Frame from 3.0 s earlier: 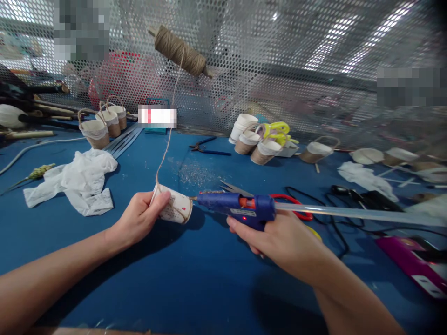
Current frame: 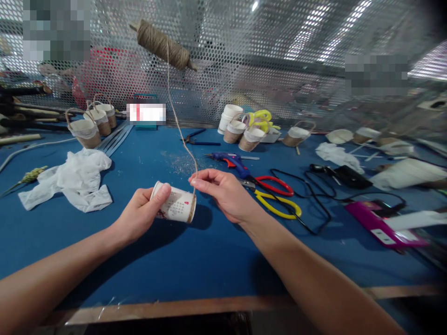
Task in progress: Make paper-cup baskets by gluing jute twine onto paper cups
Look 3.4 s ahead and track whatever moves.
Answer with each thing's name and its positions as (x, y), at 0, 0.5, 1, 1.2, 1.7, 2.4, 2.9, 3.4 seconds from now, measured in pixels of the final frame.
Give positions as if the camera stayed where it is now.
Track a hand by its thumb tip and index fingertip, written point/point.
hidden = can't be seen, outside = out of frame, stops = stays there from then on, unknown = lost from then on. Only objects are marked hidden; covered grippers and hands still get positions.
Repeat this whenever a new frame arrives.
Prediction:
white printed paper cup: (176, 204) (175, 203) (174, 202) (174, 203) (168, 196) stops
jute twine strand: (180, 131) (179, 131) (180, 132) (178, 131) (169, 136) (170, 133) (172, 132) (175, 131)
left hand: (173, 185)/(182, 203) (169, 190)/(179, 205) (168, 192)/(179, 207) (166, 188)/(179, 203) (161, 172)/(177, 188) (162, 175)/(177, 191) (168, 185)/(179, 196) (171, 178)/(177, 191)
right hand: (191, 182)/(194, 183) (189, 185)/(192, 186) (189, 187)/(192, 188) (188, 186)/(192, 188) (185, 192)/(189, 200) (186, 202)/(189, 202) (189, 194)/(192, 196) (188, 200)/(192, 201)

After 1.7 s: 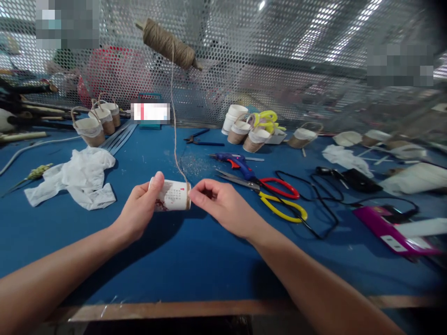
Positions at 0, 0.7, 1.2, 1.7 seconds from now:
left hand: (165, 171)/(181, 188) (167, 174)/(180, 191) (173, 184)/(183, 196) (175, 178)/(181, 191)
right hand: (189, 192)/(193, 200) (190, 202)/(193, 202) (193, 195)/(196, 197) (193, 200)/(197, 201)

